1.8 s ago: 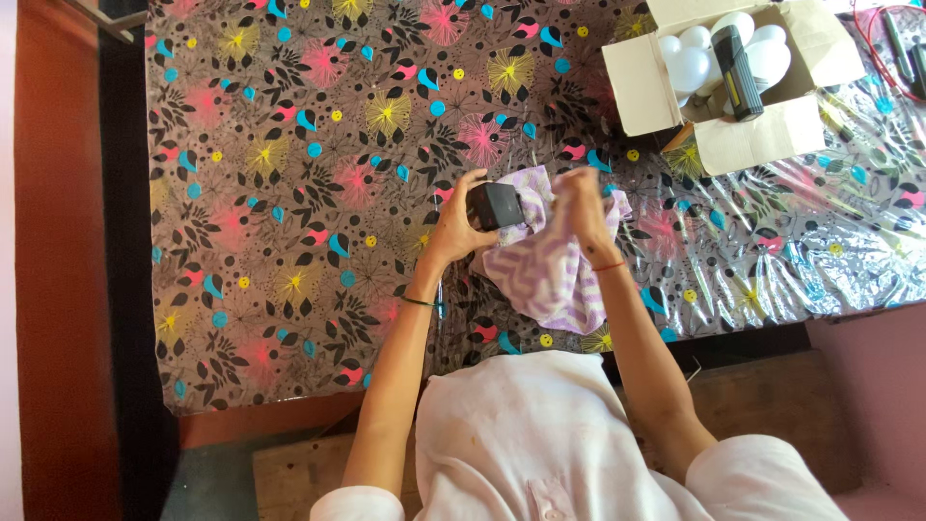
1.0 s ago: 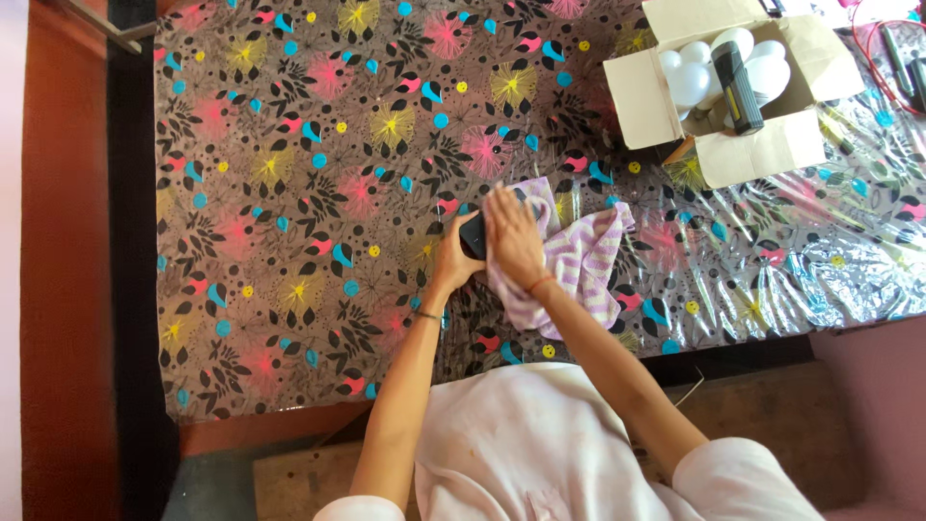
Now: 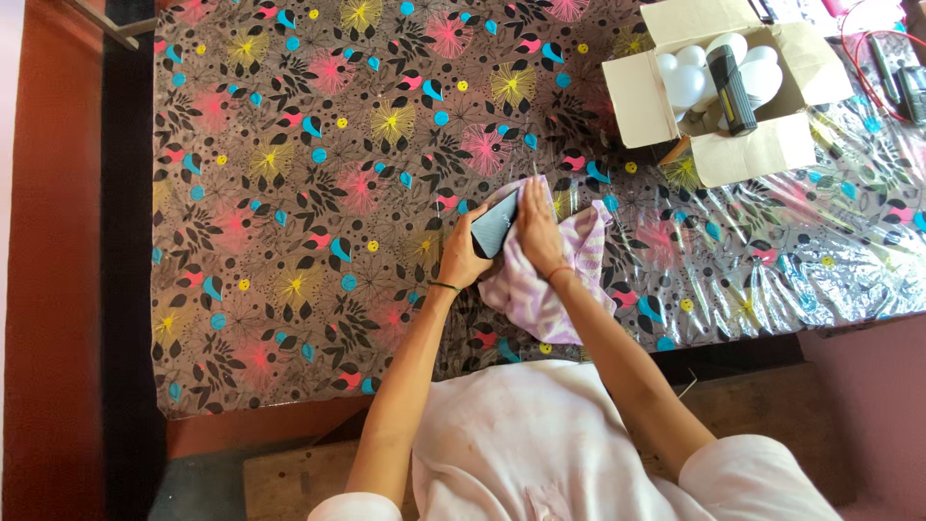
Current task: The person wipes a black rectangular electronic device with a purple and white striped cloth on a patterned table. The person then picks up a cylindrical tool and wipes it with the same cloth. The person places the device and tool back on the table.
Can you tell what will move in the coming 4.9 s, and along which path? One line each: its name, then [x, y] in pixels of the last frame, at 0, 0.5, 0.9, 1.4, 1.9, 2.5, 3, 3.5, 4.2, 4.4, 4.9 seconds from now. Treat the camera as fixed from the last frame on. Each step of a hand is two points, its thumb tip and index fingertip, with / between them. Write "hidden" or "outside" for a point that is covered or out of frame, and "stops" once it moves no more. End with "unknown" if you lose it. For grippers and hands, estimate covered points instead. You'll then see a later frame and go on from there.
black rectangular power bank: [496, 226] [509, 223] [514, 207] [497, 215] [504, 219] [520, 235] [510, 215] [522, 207] [504, 211] [513, 205] [513, 216]
left hand: [494, 254]/[482, 206] [475, 244]/[504, 201] [515, 234]/[505, 176] [489, 221]/[499, 200] [487, 232]/[501, 207] [518, 272]/[524, 226] [492, 241]/[481, 180] [480, 221]/[473, 188] [493, 242]/[489, 197] [484, 231]/[487, 196] [493, 248]/[492, 200]
right hand: [521, 209]/[530, 179] [545, 220]/[552, 196] [543, 219]/[553, 197] [510, 213]/[511, 204] [520, 204]/[520, 199] [553, 212]/[558, 209] [544, 197]/[548, 192] [478, 222]/[475, 213] [514, 210]/[515, 206] [488, 238]/[481, 230] [548, 215]/[550, 209]

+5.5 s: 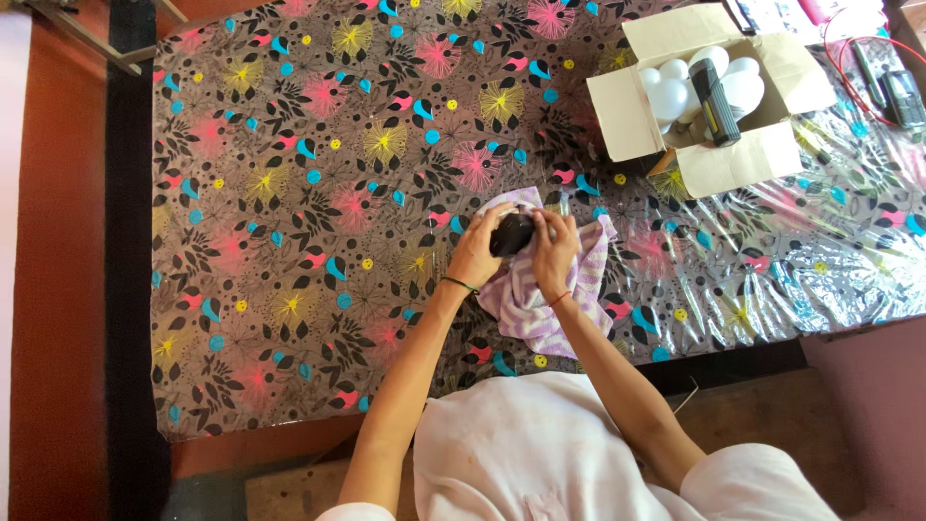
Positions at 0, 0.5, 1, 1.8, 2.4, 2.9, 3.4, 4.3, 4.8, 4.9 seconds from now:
black rectangular power bank: [511, 234] [522, 232] [510, 237] [517, 228] [500, 248] [499, 254] [504, 254] stops
purple and white striped cloth: [541, 289] [552, 276] [539, 276] [543, 283] [547, 282] [544, 289] [538, 287] [581, 251] stops
left hand: [505, 248]/[507, 203] [505, 258]/[509, 223] [517, 253]/[515, 214] [493, 245]/[518, 221] [499, 289]/[479, 233] [511, 284]/[483, 240] [514, 290]/[486, 241] [628, 271]/[587, 204] [692, 269]/[663, 202] [702, 270]/[678, 205]
right hand: [537, 216]/[537, 209] [522, 255]/[507, 246] [532, 243]/[518, 229] [561, 222]/[560, 216] [518, 260]/[511, 246] [520, 225]/[518, 221] [538, 257]/[529, 249] [597, 242]/[598, 211] [768, 155]/[781, 130] [808, 143]/[824, 128]

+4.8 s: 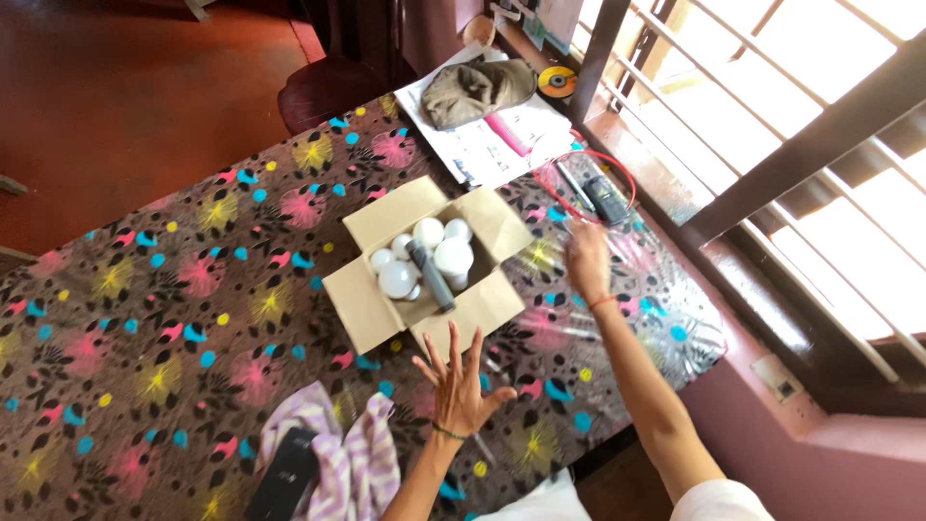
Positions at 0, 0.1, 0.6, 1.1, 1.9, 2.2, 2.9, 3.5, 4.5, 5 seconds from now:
black rectangular power bank: [284, 475] [284, 475] [284, 475] [284, 475] [347, 407] [352, 419] [348, 429] [299, 434] [239, 482] [222, 481]
purple and white striped cloth: [339, 460] [339, 460] [339, 460] [339, 460] [339, 460] [405, 461] [393, 457] outside outside outside
left hand: [514, 392]/[476, 329] [525, 389]/[491, 327] [545, 359]/[507, 309] [558, 339]/[518, 292] [345, 401]/[316, 398] [368, 405]/[328, 405] [382, 383]/[359, 382] [319, 380]/[333, 365] [257, 400]/[296, 355] [238, 415]/[296, 361]
right hand: [567, 247]/[566, 225] [602, 221]/[609, 206] [624, 207]/[631, 205] [565, 198]/[577, 178] [418, 394]/[406, 385] [382, 412]/[377, 394] [427, 345]/[433, 346] [317, 375]/[317, 360] [313, 384]/[295, 378] [301, 457]/[280, 457]

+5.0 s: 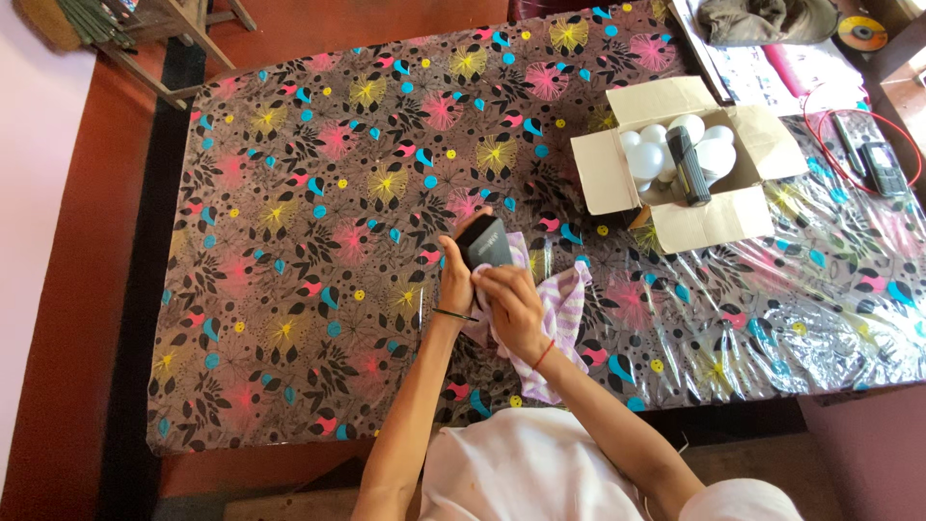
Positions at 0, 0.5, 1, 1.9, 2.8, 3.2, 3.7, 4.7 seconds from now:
black rectangular power bank: [486, 249] [493, 264] [495, 264] [452, 262] [462, 251] [474, 259] [493, 267] [461, 226]
left hand: [439, 236]/[486, 215] [490, 276]/[502, 231] [489, 280]/[498, 237] [385, 237]/[432, 220] [435, 223]/[459, 229] [455, 233]/[479, 216] [493, 254]/[484, 214] [439, 217]/[459, 199]
right hand: [487, 286]/[479, 275] [521, 247]/[509, 235] [515, 236]/[508, 229] [479, 264]/[480, 235] [530, 240]/[532, 238] [506, 257]/[511, 243] [499, 216]/[500, 201] [482, 271]/[470, 247]

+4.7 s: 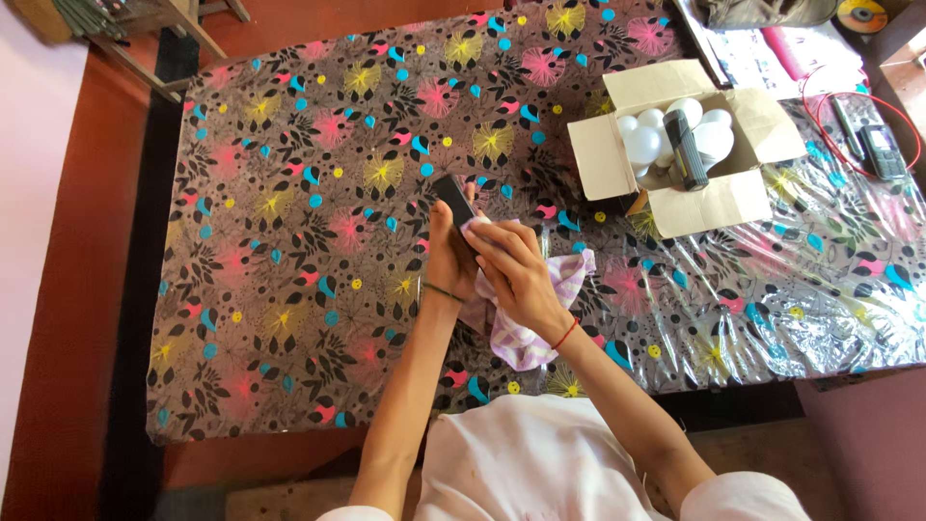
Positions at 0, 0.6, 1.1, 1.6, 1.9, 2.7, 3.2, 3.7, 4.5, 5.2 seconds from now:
black rectangular power bank: [459, 214] [469, 222] [427, 220] [440, 236] [437, 228] [439, 219] [438, 223] [450, 234] [484, 256] [480, 239]
purple and white striped cloth: [530, 301] [517, 291] [524, 281] [520, 288] [517, 284] [524, 283] [528, 283] [524, 285] [519, 297] [528, 287]
left hand: [437, 206]/[457, 188] [444, 189]/[451, 166] [377, 207]/[424, 161] [411, 212]/[445, 186] [400, 214]/[446, 180] [393, 213]/[440, 176] [401, 216]/[454, 181] [395, 220]/[445, 183] [446, 211]/[479, 223] [426, 215]/[456, 210]
right hand: [480, 259]/[468, 235] [455, 170]/[442, 148] [466, 264]/[447, 234] [449, 212]/[431, 168] [451, 225]/[436, 186] [456, 261]/[440, 225] [451, 238]/[436, 203] [481, 242]/[473, 208] [507, 196]/[500, 183] [488, 255]/[500, 230]

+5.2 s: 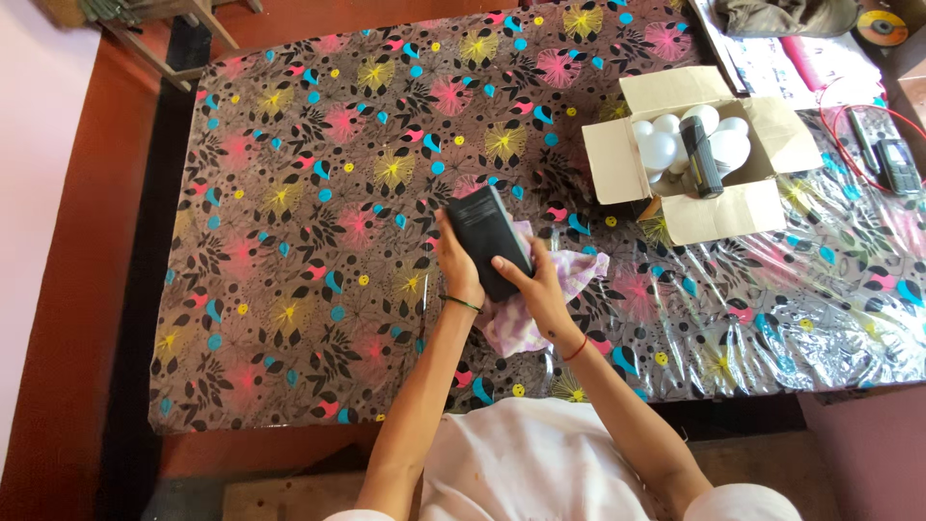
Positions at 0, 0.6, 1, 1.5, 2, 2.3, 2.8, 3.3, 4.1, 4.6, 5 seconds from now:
black rectangular power bank: [491, 242] [517, 243] [506, 228] [475, 217] [465, 228] [492, 252] [470, 229] [467, 235] [478, 236] [486, 249] [459, 235]
purple and white striped cloth: [538, 292] [564, 274] [572, 226] [567, 263] [545, 269] [558, 271] [548, 266] [552, 267] [569, 273] [574, 269] [547, 291]
left hand: [437, 216]/[468, 211] [452, 231]/[518, 248] [465, 239]/[507, 230] [436, 223]/[491, 200] [431, 226]/[481, 226] [464, 220]/[481, 217] [445, 215]/[485, 223] [419, 216]/[484, 219] [445, 227]/[508, 197] [444, 236]/[497, 206] [411, 235]/[473, 182]
right hand: [499, 259]/[511, 234] [508, 220]/[503, 209] [600, 112]/[573, 111] [495, 272]/[483, 256] [496, 300]/[474, 287] [506, 236]/[491, 222] [505, 314]/[482, 296] [525, 303]/[505, 294] [491, 268]/[471, 240] [507, 221]/[490, 184] [522, 282]/[515, 251]

